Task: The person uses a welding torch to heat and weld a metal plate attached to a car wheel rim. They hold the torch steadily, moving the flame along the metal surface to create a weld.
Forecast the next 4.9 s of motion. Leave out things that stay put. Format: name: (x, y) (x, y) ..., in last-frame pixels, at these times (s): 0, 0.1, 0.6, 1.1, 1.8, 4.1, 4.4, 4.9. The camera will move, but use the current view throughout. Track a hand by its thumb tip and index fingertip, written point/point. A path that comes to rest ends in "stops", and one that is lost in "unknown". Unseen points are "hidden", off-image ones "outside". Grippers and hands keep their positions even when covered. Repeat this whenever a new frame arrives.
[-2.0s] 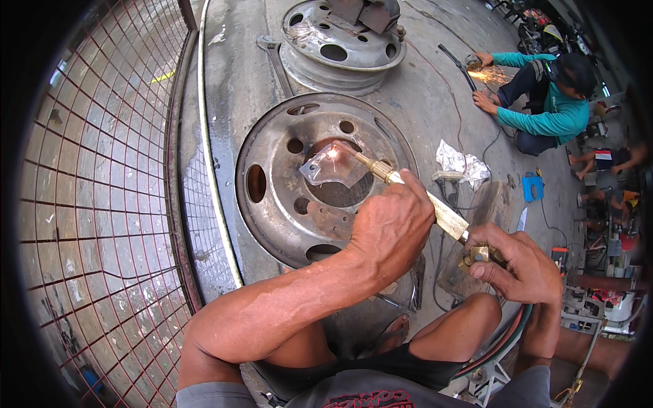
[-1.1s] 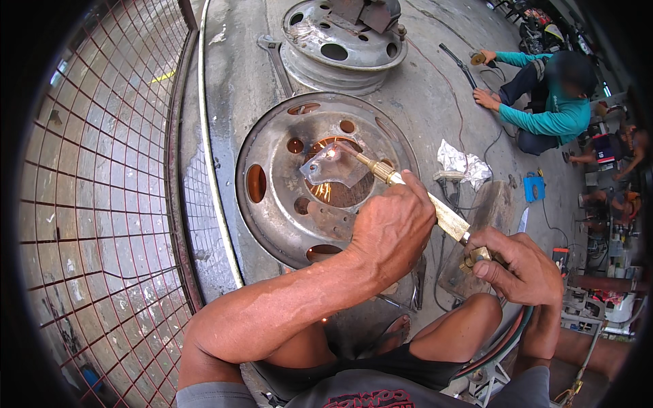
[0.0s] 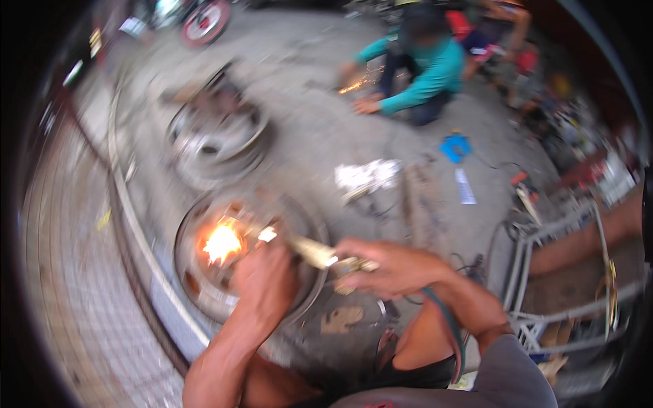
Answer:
brass gas welding torch: (309, 250) (301, 242) (353, 182) (356, 195) (383, 213) (338, 217) (316, 251) (300, 255)
left hand: (291, 260)/(281, 238) (288, 257)/(266, 217) (287, 213)/(279, 202) (315, 221)/(309, 220) (296, 234)/(289, 237) (308, 267)/(302, 275) (295, 294)/(292, 302) (267, 341)/(268, 350)
right hand: (343, 285)/(336, 265) (342, 285)/(331, 259) (389, 289)/(353, 221) (387, 294)/(349, 221) (407, 290)/(376, 280) (375, 312)/(359, 274) (367, 314)/(346, 299) (365, 306)/(349, 298)

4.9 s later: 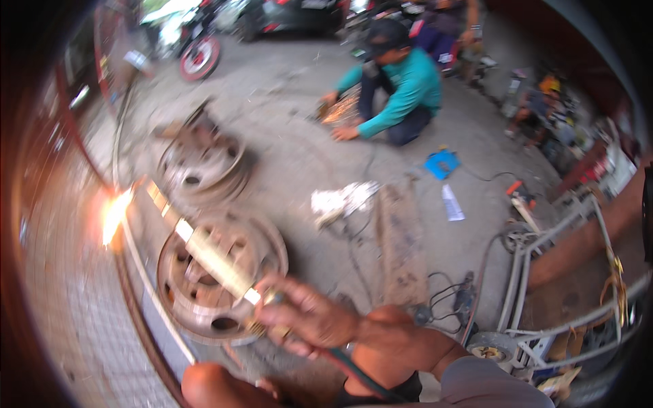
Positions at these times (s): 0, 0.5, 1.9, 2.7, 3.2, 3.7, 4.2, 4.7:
brass gas welding torch: (206, 255) (238, 236) (266, 235) (255, 257) (263, 274) stops
left hand: (238, 353)/(240, 363) (186, 384)/(197, 390) (270, 289)/(272, 245) (257, 283)/(250, 244) (264, 288)/(255, 269) stops
right hand: (261, 307)/(257, 301) (300, 292)/(298, 285) (327, 291)/(331, 282) (319, 302)/(325, 293) (314, 307)/(319, 297) (301, 306)/(306, 297) stops

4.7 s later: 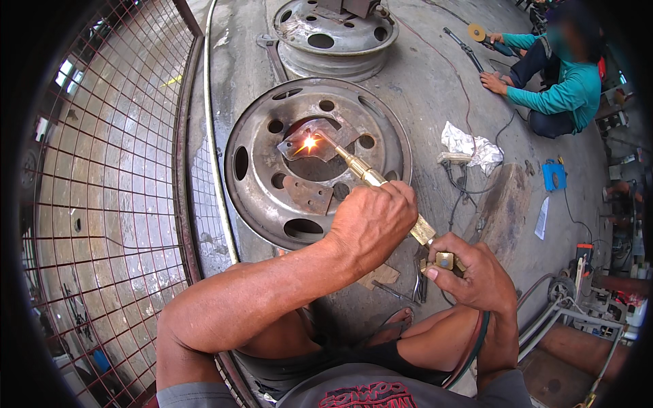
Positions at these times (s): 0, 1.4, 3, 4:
right hand: (429, 272)/(436, 260) (429, 273)/(436, 259) (429, 282)/(444, 241) (436, 273)/(451, 243)

